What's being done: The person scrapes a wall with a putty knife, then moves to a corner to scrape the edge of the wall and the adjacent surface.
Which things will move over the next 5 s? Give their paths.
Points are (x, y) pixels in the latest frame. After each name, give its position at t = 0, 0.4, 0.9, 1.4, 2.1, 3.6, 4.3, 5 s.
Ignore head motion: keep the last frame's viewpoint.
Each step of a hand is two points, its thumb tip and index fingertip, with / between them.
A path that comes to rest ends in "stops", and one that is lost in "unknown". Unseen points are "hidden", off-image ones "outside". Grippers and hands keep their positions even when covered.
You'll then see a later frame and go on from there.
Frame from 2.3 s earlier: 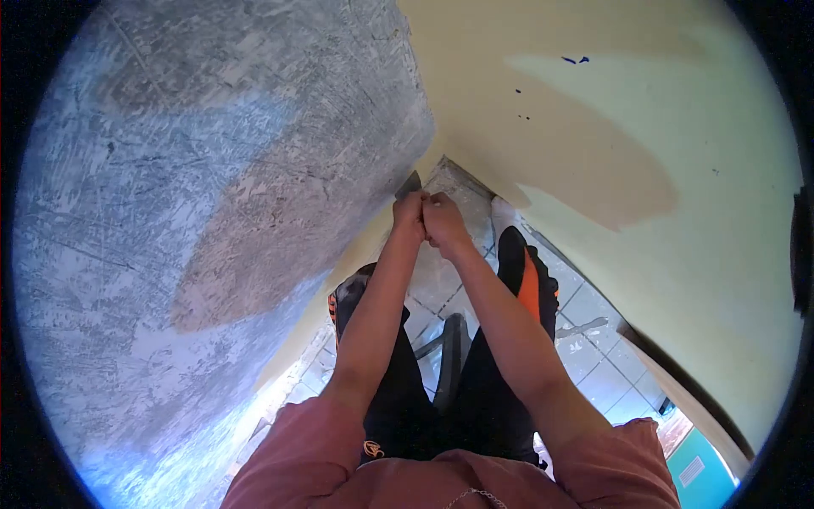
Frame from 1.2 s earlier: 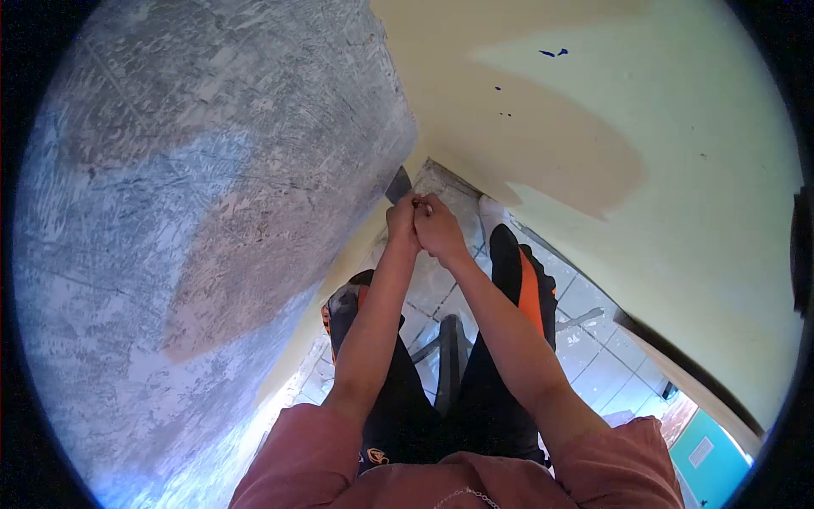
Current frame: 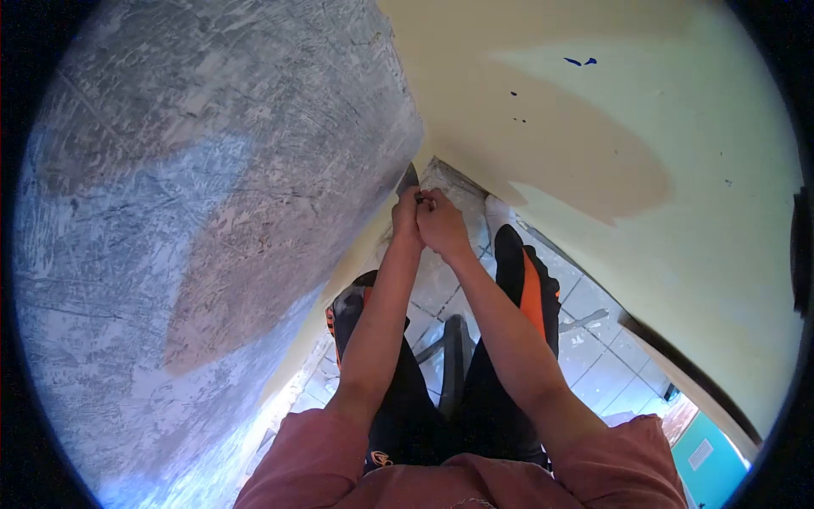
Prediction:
putty knife with black handle: (412, 186) (413, 185) (413, 189) (416, 186) (414, 186) (411, 227) (359, 280) (362, 269)
left hand: (415, 185)/(422, 191) (418, 184)/(424, 192) (418, 189)/(424, 195) (418, 187)/(423, 193) (410, 187)/(421, 188) (405, 243)/(427, 249) (347, 285)/(365, 281) (358, 262)/(380, 256)
right hand: (424, 202)/(427, 200) (429, 202)/(432, 204) (427, 207)/(431, 205) (426, 207)/(427, 203) (420, 202)/(429, 201) (428, 246)/(422, 228) (364, 304)/(369, 284) (367, 288)/(363, 284)

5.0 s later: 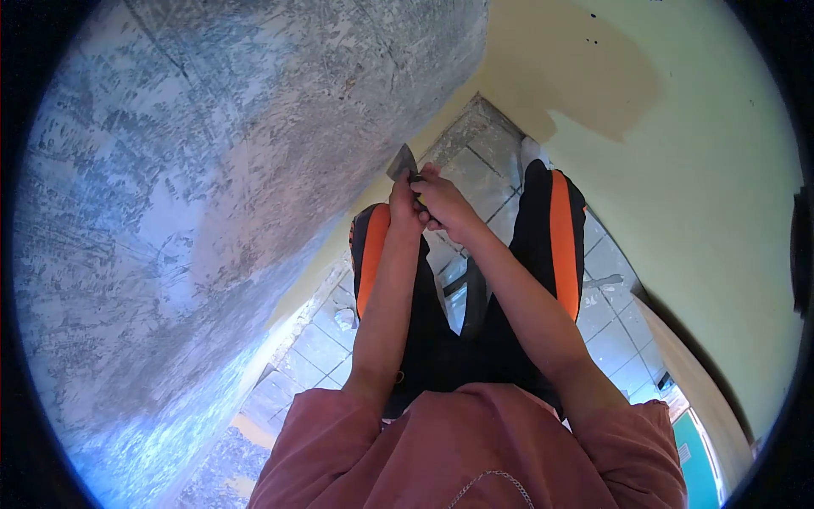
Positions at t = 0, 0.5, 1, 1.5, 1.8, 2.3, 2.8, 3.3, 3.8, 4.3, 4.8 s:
putty knife with black handle: (410, 173) (416, 173) (414, 172) (410, 173) (410, 172) (413, 169) (441, 155) (479, 152) (487, 131) (470, 105) (461, 105)
left hand: (403, 169)/(426, 166) (425, 173)/(440, 185) (416, 173)/(426, 182) (411, 174)/(421, 185) (417, 175)/(426, 184) (414, 171)/(422, 185) (439, 160)/(449, 169) (446, 135)/(442, 137) (456, 125)/(454, 137) (473, 98)/(488, 109) (462, 107)/(472, 114)
right hand: (418, 186)/(411, 185) (430, 191)/(416, 186) (423, 192)/(414, 177) (420, 195)/(410, 181) (419, 192)/(409, 182) (420, 190)/(410, 182) (442, 175)/(440, 167) (483, 168)/(477, 151) (491, 126)/(489, 135) (478, 110)/(474, 115) (471, 114)/(462, 106)

